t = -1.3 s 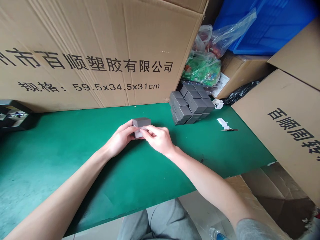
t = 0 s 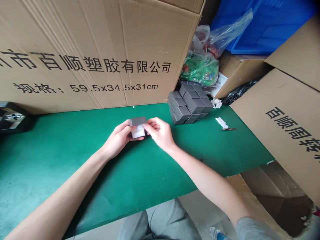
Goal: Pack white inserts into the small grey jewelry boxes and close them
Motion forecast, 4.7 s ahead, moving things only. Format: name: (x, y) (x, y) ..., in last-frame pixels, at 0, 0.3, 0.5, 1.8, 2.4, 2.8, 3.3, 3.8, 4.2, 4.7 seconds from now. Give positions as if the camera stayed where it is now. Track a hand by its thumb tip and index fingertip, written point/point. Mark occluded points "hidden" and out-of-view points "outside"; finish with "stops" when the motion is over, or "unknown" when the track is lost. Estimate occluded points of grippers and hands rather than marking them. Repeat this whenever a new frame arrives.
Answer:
small grey jewelry box with white insert: (138, 127) (137, 126) (139, 124) (143, 125) (143, 125) (139, 125) (139, 125) (141, 128) (142, 121) (141, 121)
left hand: (137, 125)/(143, 119) (136, 124)/(142, 117) (137, 124)/(142, 117) (144, 131)/(142, 115) (144, 130)/(143, 115) (140, 127)/(142, 115) (144, 135)/(144, 120) (146, 136)/(143, 116) (141, 128)/(140, 116) (139, 125)/(142, 123)
right hand: (143, 126)/(144, 125) (143, 125)/(144, 125) (143, 124)/(143, 126) (143, 127)/(144, 126) (144, 127)/(144, 125) (140, 126)/(144, 125) (142, 124)/(142, 121) (142, 126)/(141, 123) (145, 120)/(143, 118) (143, 123)/(145, 112)

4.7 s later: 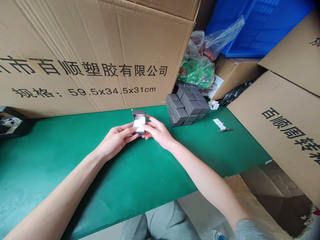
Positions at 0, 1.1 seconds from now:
left hand: (138, 128)/(140, 126) (135, 124)/(133, 122)
right hand: (142, 125)/(143, 115) (139, 129)/(135, 125)

